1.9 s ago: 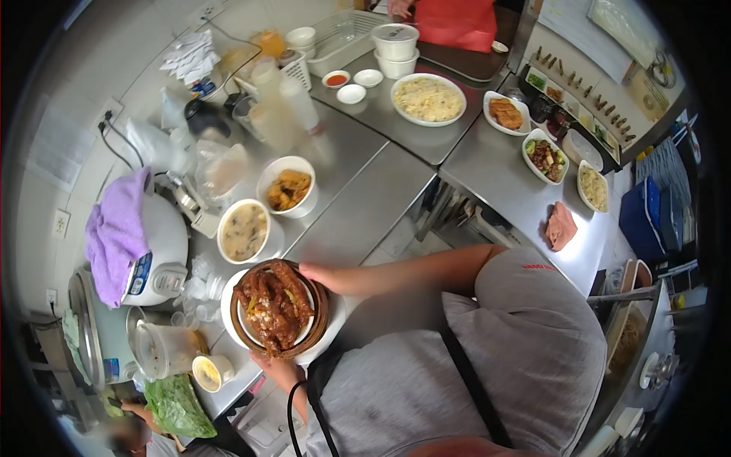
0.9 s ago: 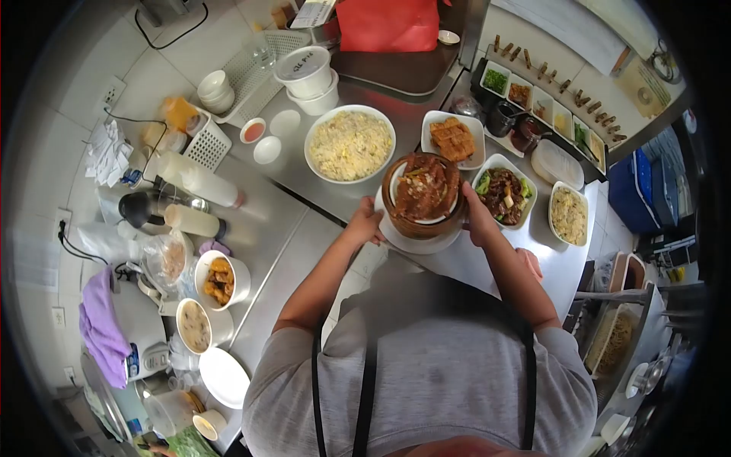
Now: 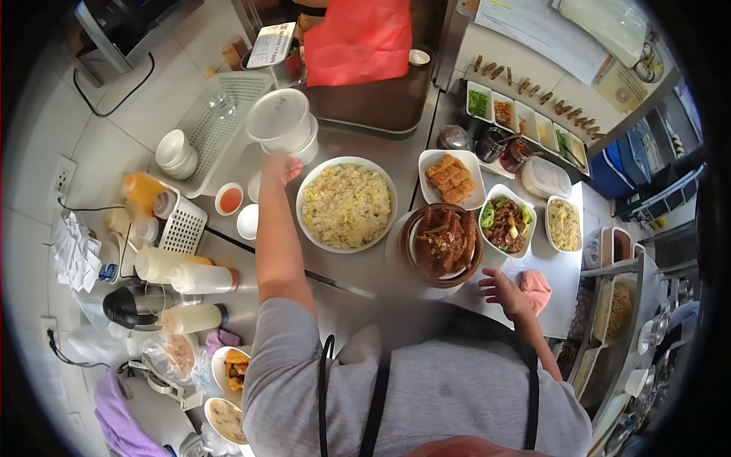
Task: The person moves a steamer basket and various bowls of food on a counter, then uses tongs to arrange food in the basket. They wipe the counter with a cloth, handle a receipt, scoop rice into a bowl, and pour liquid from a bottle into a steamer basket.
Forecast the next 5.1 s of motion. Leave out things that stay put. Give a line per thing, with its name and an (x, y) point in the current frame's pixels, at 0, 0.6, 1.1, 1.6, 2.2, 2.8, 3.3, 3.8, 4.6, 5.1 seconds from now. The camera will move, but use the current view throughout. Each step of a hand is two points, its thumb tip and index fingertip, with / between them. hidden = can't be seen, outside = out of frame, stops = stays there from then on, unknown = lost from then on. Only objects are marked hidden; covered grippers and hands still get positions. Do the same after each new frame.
stack of white lidded takeaway tubs: (283, 126) (308, 122) (341, 119) (341, 119) (341, 119) (342, 111) (340, 103) (359, 70) (664, 280) hidden
left hand: (285, 150)/(288, 151) (304, 150)/(307, 148) (309, 139)/(303, 132) (302, 50)/(302, 50) outside (306, 69)/(302, 67) (320, 139)/(324, 143) (324, 101)/(322, 87) (640, 280)/(644, 275) (672, 325)/(673, 323)
right hand: (498, 270)/(484, 272) (493, 267)/(484, 271) (493, 268)/(485, 271) (492, 268)/(485, 272) (493, 268)/(486, 271) (500, 187)/(489, 184) (361, 80)/(350, 85) (408, 60)/(393, 54) (685, 318)/(677, 301) unknown

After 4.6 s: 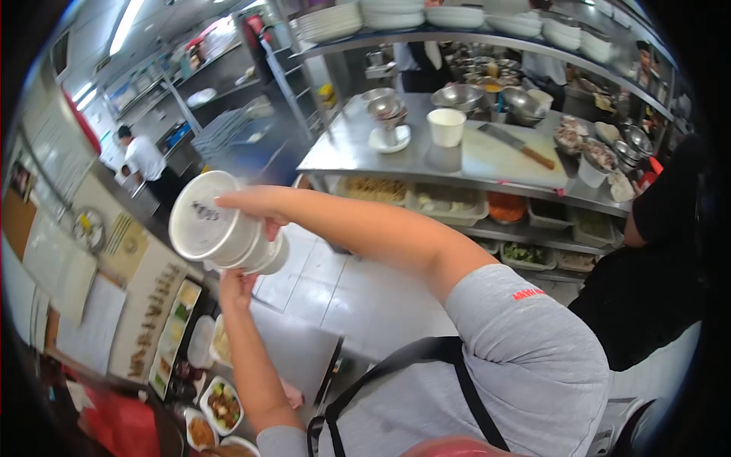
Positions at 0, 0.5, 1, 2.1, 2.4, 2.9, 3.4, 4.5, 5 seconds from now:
stack of white lidded takeaway tubs: (228, 226) (334, 95) (332, 110) (341, 119) stops
left hand: (240, 267)/(239, 254) (327, 130)/(330, 125) (327, 130)/(326, 132) (368, 228)/(368, 228) (407, 308)/(407, 305) (404, 440)/(401, 439) outside (298, 444)/(307, 442) outside
right hand: (217, 203)/(225, 212) (344, 61)/(347, 82) (337, 84)/(342, 98) (381, 254)/(380, 266) (394, 336)/(399, 342) (367, 454)/outside (255, 441)/(250, 435) (272, 432)/(271, 431) (275, 430)/(274, 429)

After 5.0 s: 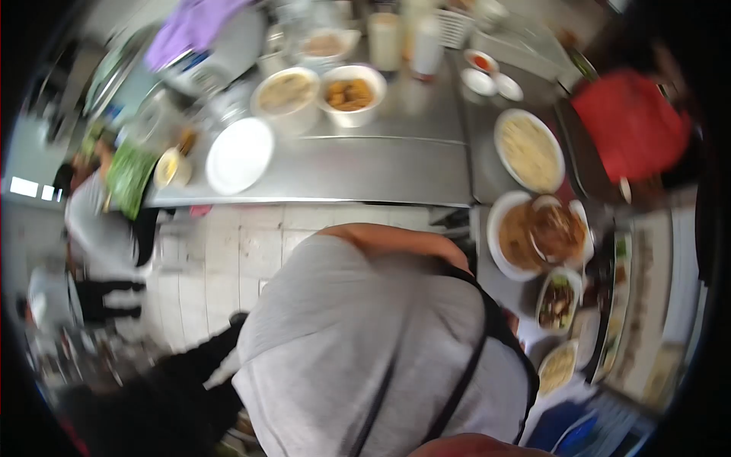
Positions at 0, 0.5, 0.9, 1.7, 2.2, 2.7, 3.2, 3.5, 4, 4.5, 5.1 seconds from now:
bamboo steamer basket of chicken feet on a white plate: (540, 234) (540, 234) (540, 234) (540, 234) (540, 234) (540, 234) (539, 231) (534, 236) (526, 235) (530, 238) (524, 234)
square white bowl of beef and broccoli: (559, 302) (559, 302) (559, 302) (559, 302) (559, 302) (559, 302) (559, 302) (559, 302) (560, 301) (569, 278) (571, 259)
pink cloth: (505, 363) (505, 363) (505, 363) (505, 363) (512, 363) (517, 369) (520, 356) (520, 365) (522, 347) stops
left hand: (471, 281)/(461, 282) (471, 302)/(458, 297) (475, 291)/(465, 285) (494, 268)/(481, 265) (476, 298)/(467, 293) (486, 246)/(471, 247) (507, 209)/(504, 207) (500, 218)/(497, 216) (492, 219)/(499, 206) (502, 224)/(512, 204) (508, 157)/(506, 164)
right hand: (500, 314)/(502, 312) (499, 316)/(501, 314) (507, 321)/(507, 322) (510, 319)/(511, 318) (506, 367)/(516, 368) (524, 375)/(514, 379) (515, 341)/(516, 346) (528, 342)/(528, 342) (546, 324)/(547, 321) (558, 305)/(558, 301) (561, 283)/(560, 284)

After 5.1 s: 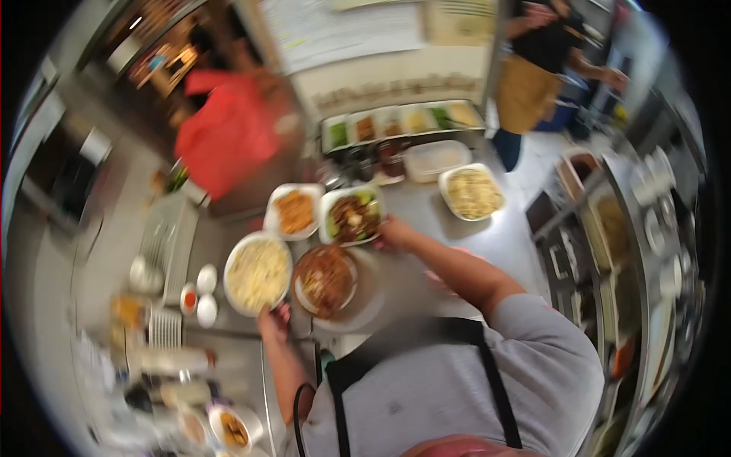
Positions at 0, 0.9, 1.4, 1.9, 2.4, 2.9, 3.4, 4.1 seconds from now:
bamboo steamer basket of chicken feet on a white plate: (332, 283) (332, 283) (332, 282) (362, 255) (393, 231) stops
large round bowl of fried rice: (258, 273) (259, 296) stops
square white bowl of beef and broccoli: (352, 216) (318, 220) (310, 221) stops
pink cloth: (443, 280) (443, 280) (466, 270) (531, 285) (537, 286) (538, 285) (538, 281) (546, 281)
left hand: (265, 301)/(273, 299) (266, 327)/(267, 322) (314, 313)/(313, 310) (359, 300)/(344, 284) (387, 279)/(373, 268) (379, 278)/(370, 270) (376, 278)/(362, 271) (380, 274)/(366, 265)
right hand: (377, 228)/(380, 222) (343, 228)/(342, 223) (413, 273)/(408, 253) (480, 290)/(480, 280) (486, 292)/(489, 286) (488, 293)/(485, 285) (495, 294)/(495, 290) (501, 294)/(501, 288)

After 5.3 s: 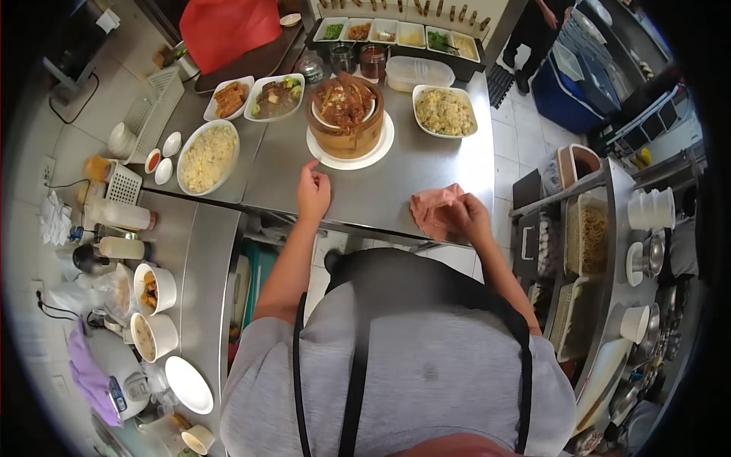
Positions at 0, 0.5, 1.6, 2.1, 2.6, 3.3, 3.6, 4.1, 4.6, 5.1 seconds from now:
pink cloth: (439, 211) (446, 171) (371, 148) stops
metal tongs: hidden hidden (451, 38) (462, 49) (471, 46) (378, 90) (358, 122) (378, 121) (380, 127) (353, 125)
left hand: (323, 175)/(316, 163) (323, 172)/(319, 161) (292, 162)/(289, 154) (291, 171)/(289, 163) (290, 164)/(289, 157) (294, 166)/(295, 159) stops
right hand: (454, 202)/(458, 208) (449, 148)/(443, 154) (452, 52)/(454, 51) (469, 64)/(468, 62) (472, 74)/(470, 63) (403, 112)/(407, 101) (383, 133)/(385, 124) (402, 133)/(406, 133) (405, 134)/(410, 141) (376, 122)/(383, 132)

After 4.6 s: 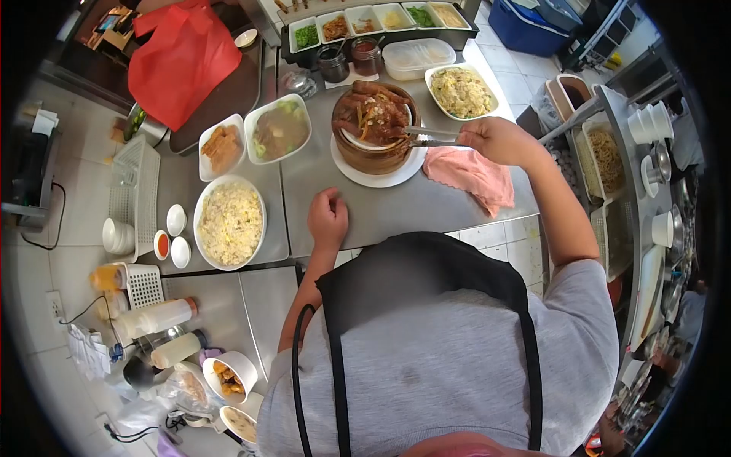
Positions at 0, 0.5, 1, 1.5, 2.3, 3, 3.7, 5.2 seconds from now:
metal tongs: (432, 137) (405, 143) (421, 135) (433, 154) (434, 142) (430, 147) (422, 149) (419, 139)
right hand: (464, 140)/(467, 143) (434, 135)/(438, 142) (447, 135)/(444, 144) (451, 155)/(446, 161) (455, 141)/(454, 152) (460, 149)/(458, 154) (442, 149)/(441, 163) (446, 140)/(442, 157)

